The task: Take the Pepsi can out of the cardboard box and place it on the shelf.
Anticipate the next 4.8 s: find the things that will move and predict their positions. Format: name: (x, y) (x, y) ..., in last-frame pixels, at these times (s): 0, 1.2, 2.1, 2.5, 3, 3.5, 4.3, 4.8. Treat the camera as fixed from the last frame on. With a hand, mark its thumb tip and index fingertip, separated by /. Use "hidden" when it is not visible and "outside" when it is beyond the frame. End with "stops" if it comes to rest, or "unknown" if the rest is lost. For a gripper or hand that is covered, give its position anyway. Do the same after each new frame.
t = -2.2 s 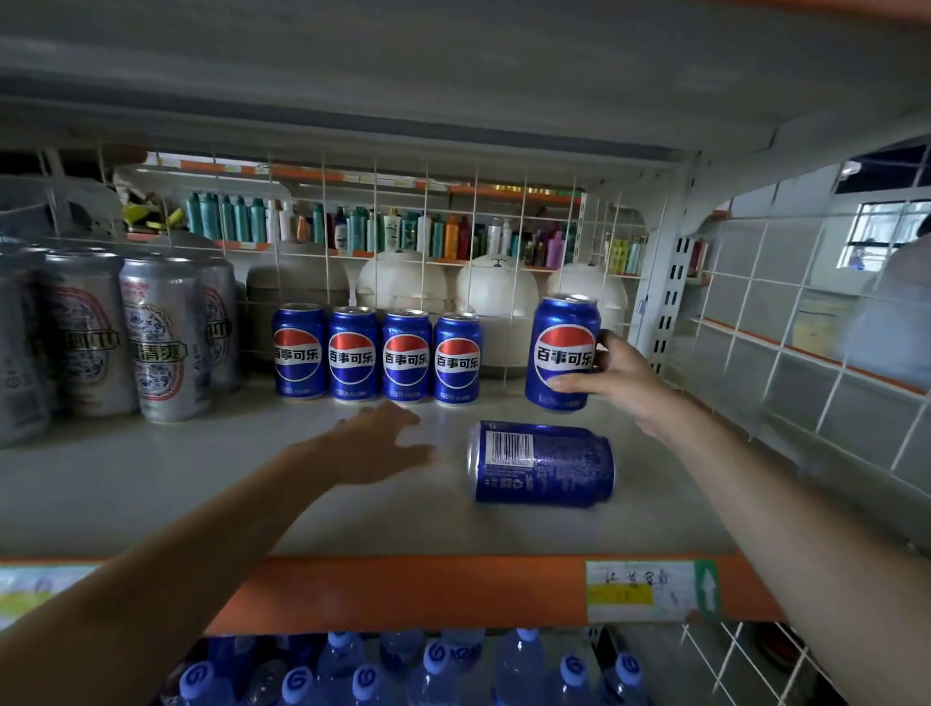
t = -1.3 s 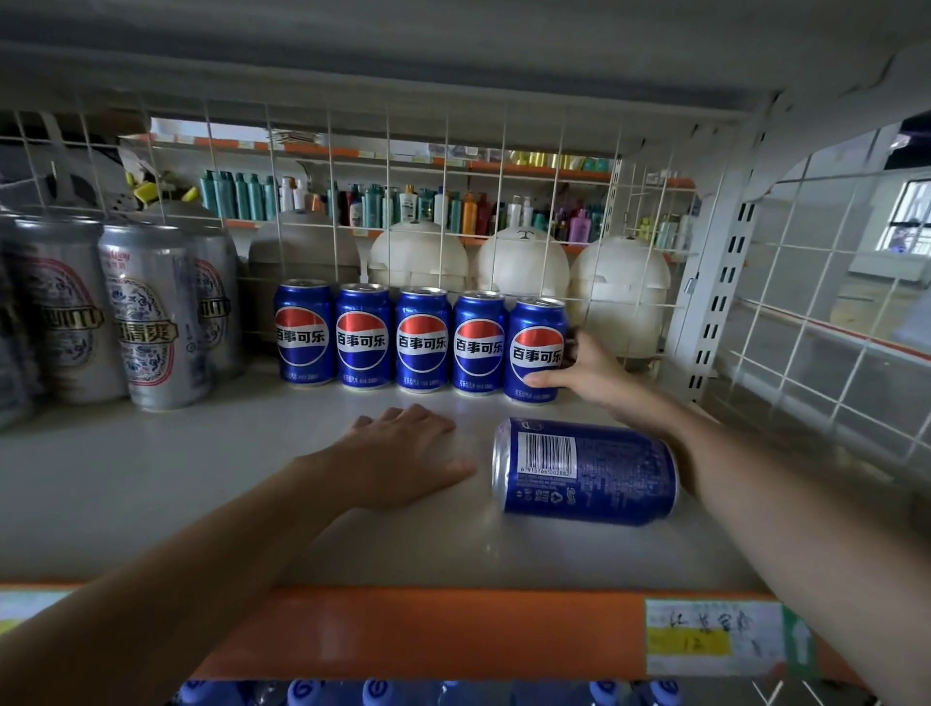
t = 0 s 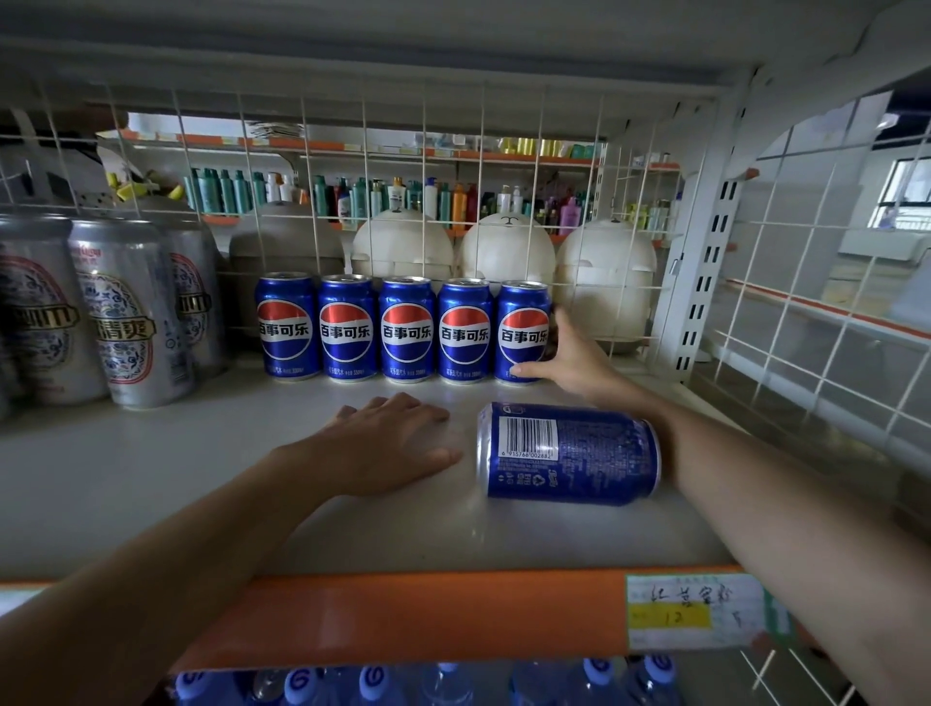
blue Pepsi can: (569, 454) (528, 387) (460, 330) (474, 346) (499, 360) (476, 345) (510, 361) (490, 338)
left hand: (458, 447)/(452, 405) (449, 352)/(452, 297) (436, 357)/(427, 296) (450, 365)/(432, 298) (491, 425)/(472, 321) (462, 401)/(460, 326) (479, 440)/(488, 365) (475, 410)/(469, 348)
right hand: (508, 371)/(536, 307) (534, 425)/(529, 349) (500, 371)/(497, 281) (517, 356)/(513, 298) (512, 323)/(531, 323) (529, 297)/(503, 289) (526, 322)/(523, 309) (499, 342)/(490, 292)

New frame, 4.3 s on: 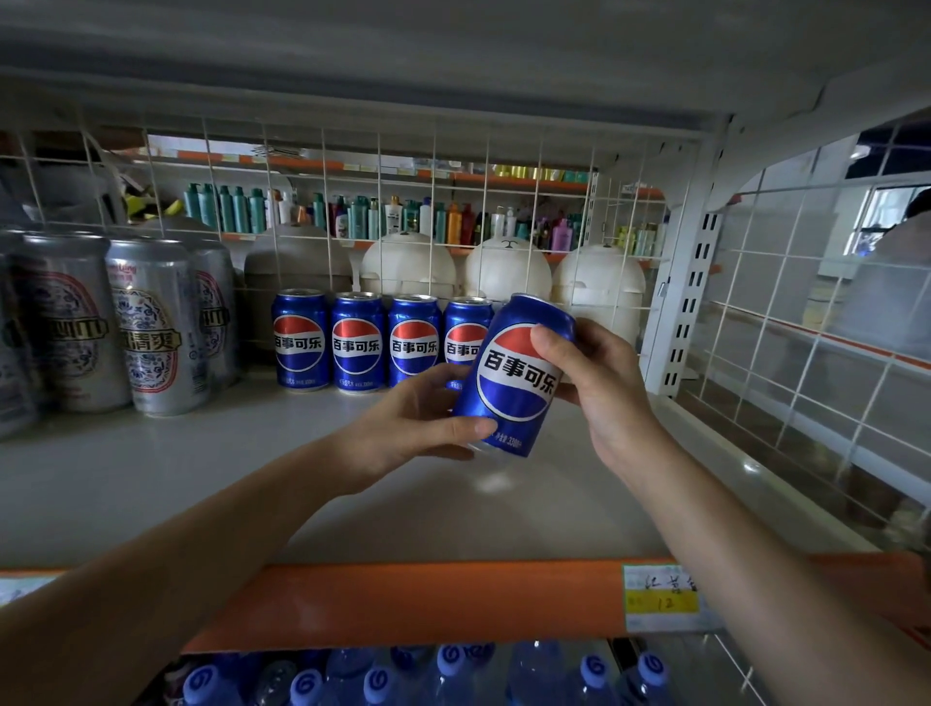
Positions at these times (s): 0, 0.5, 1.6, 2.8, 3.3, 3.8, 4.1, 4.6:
blue Pepsi can: (515, 374) (498, 353) (565, 362) (600, 378) (580, 362) (573, 356) stops
left hand: (490, 444)/(495, 378) (488, 417)/(477, 362) (458, 464)/(453, 414) (466, 462)/(460, 423) (468, 461)/(462, 421) (468, 463)/(462, 422) (474, 466)/(463, 424) (464, 464)/(462, 424)
right hand: (531, 339)/(527, 327) (511, 356)/(498, 312) (557, 385)/(577, 324) (575, 427)/(599, 367) (558, 402)/(590, 354) (548, 395)/(585, 351) stops

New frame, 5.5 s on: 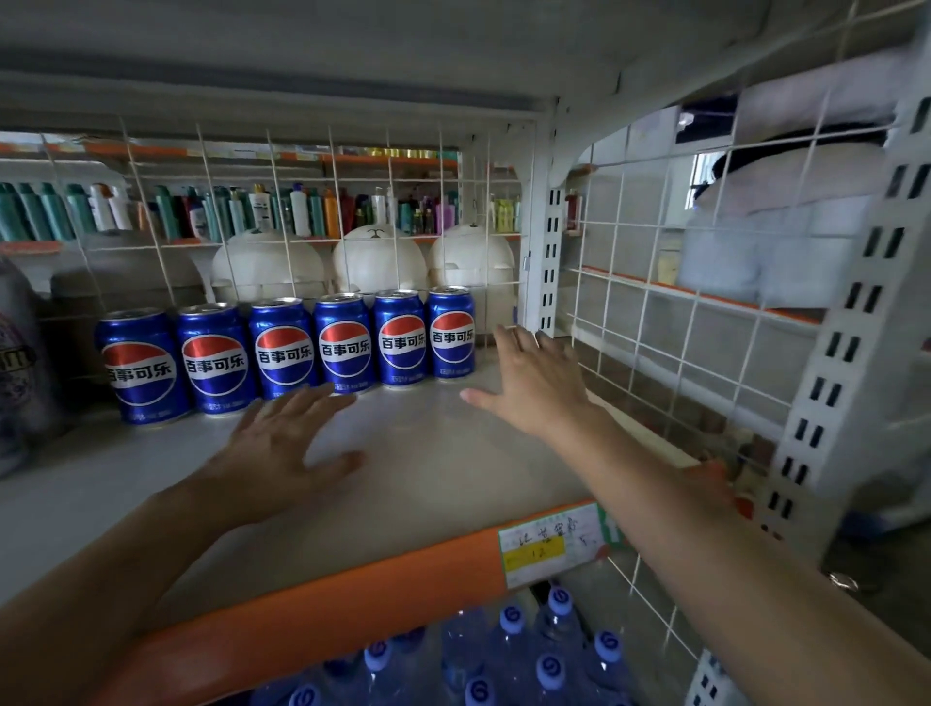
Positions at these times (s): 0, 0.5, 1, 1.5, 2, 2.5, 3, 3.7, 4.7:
left hand: (359, 459)/(358, 386) (466, 462)/(458, 388) outside outside outside outside outside outside outside
right hand: (457, 392)/(494, 319) (543, 441)/(577, 365) (921, 615)/outside outside outside outside outside outside outside

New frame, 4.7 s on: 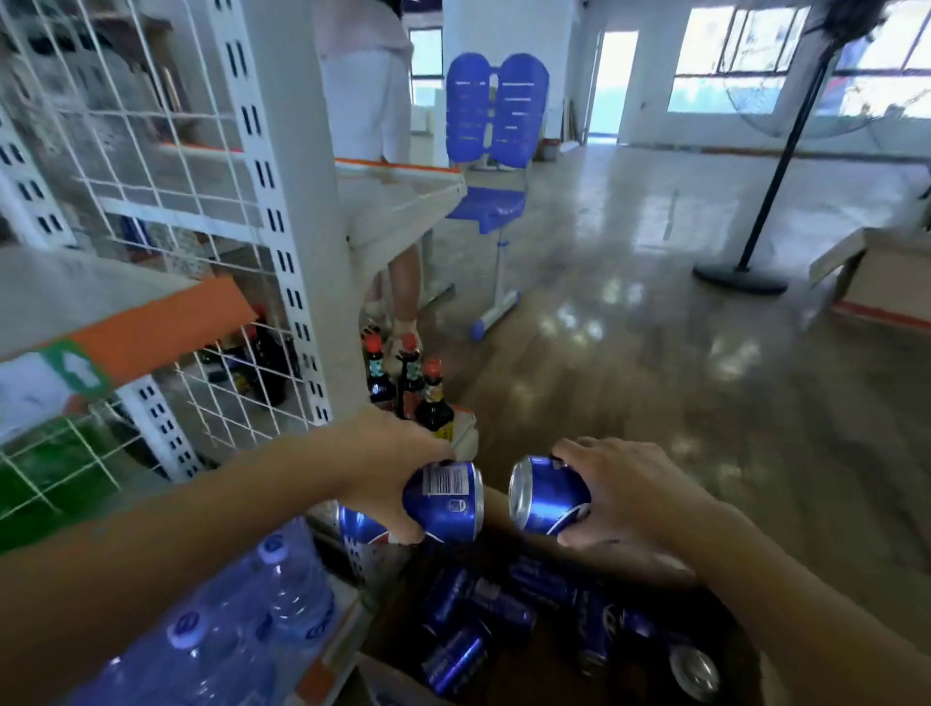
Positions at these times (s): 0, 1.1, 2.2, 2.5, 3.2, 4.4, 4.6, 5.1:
blue Pepsi can: (415, 504) outside outside outside hidden hidden hidden hidden
blue Pepsi can: (564, 496) outside outside outside outside outside outside outside
left hand: (424, 532)/(453, 462) outside unknown
right hand: (553, 533)/(549, 468) outside outside outside outside outside outside outside

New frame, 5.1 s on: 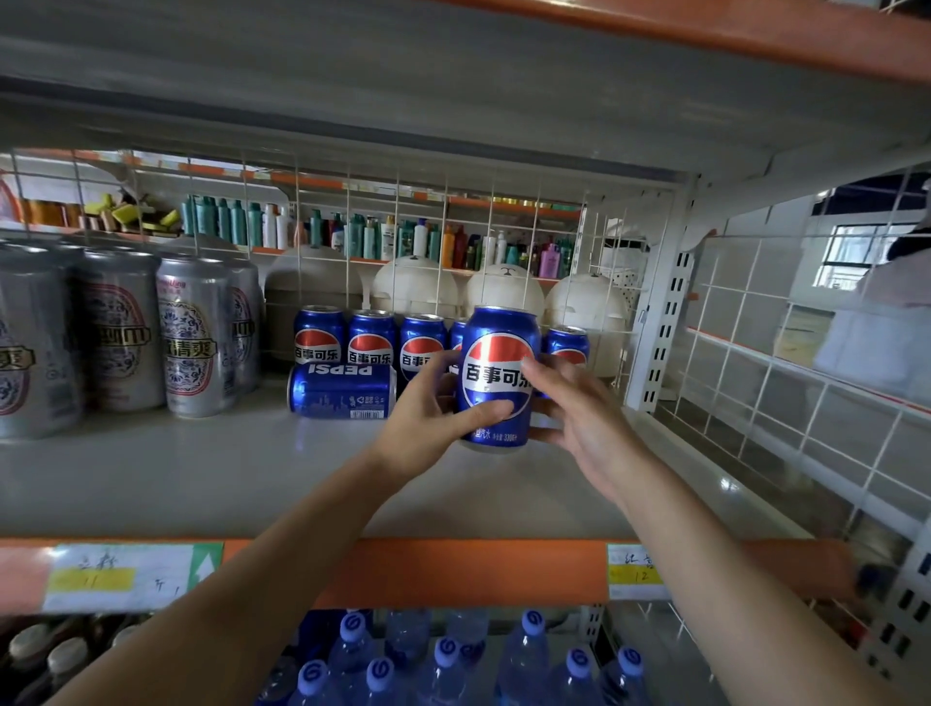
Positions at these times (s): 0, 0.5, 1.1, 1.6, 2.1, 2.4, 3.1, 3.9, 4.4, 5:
blue Pepsi can: (498, 377) (542, 368) (519, 357) (564, 380) (633, 372) (630, 370) (612, 376) stops
left hand: (513, 412)/(487, 357) (516, 417)/(500, 349) (512, 413)/(499, 357) (503, 382)/(504, 363) (512, 491)/(505, 442) (520, 492)/(507, 446) (538, 497)/(513, 452) (532, 492)/(511, 450) (532, 499)/(511, 450) (512, 476)/(501, 435)
right hand: (522, 368)/(505, 359) (556, 341)/(545, 344) (540, 373)/(530, 338) (554, 435)/(573, 354) (620, 406)/(639, 356) (620, 403)/(633, 359) (599, 409)/(620, 361) (592, 403)/(632, 348) (592, 406)/(627, 347) (580, 353)/(607, 320)

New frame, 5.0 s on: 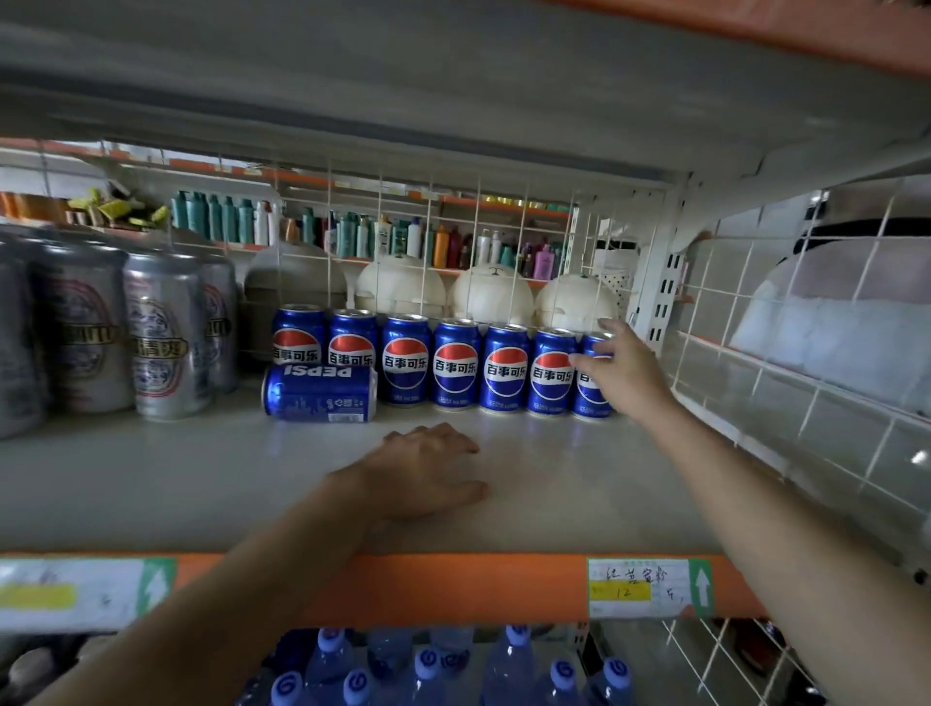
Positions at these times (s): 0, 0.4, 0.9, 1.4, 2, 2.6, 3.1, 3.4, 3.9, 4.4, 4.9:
blue Pepsi can: (320, 393) (320, 393) (320, 393) (319, 395) (391, 390) (397, 394) (398, 365) (391, 367) (391, 375) (399, 350) (373, 361)
left hand: (493, 484)/(484, 440) (448, 454)/(432, 413) (343, 405)/(323, 338) (318, 423)/(322, 361) (372, 411)/(391, 334) (386, 433)/(392, 330) (370, 366)/(385, 327) (371, 372)/(380, 321) (360, 391)/(387, 302) (364, 346)/(386, 302) (359, 348)/(377, 316)
right hand: (567, 356)/(595, 322) (461, 395)/(479, 360) (423, 449)/(424, 414) (423, 446)/(426, 410) (409, 397)/(418, 357) (411, 398)/(421, 375) (426, 386)/(426, 343) (420, 382)/(420, 338) (426, 420)/(407, 381) (409, 408)/(423, 350) (413, 407)/(400, 344)

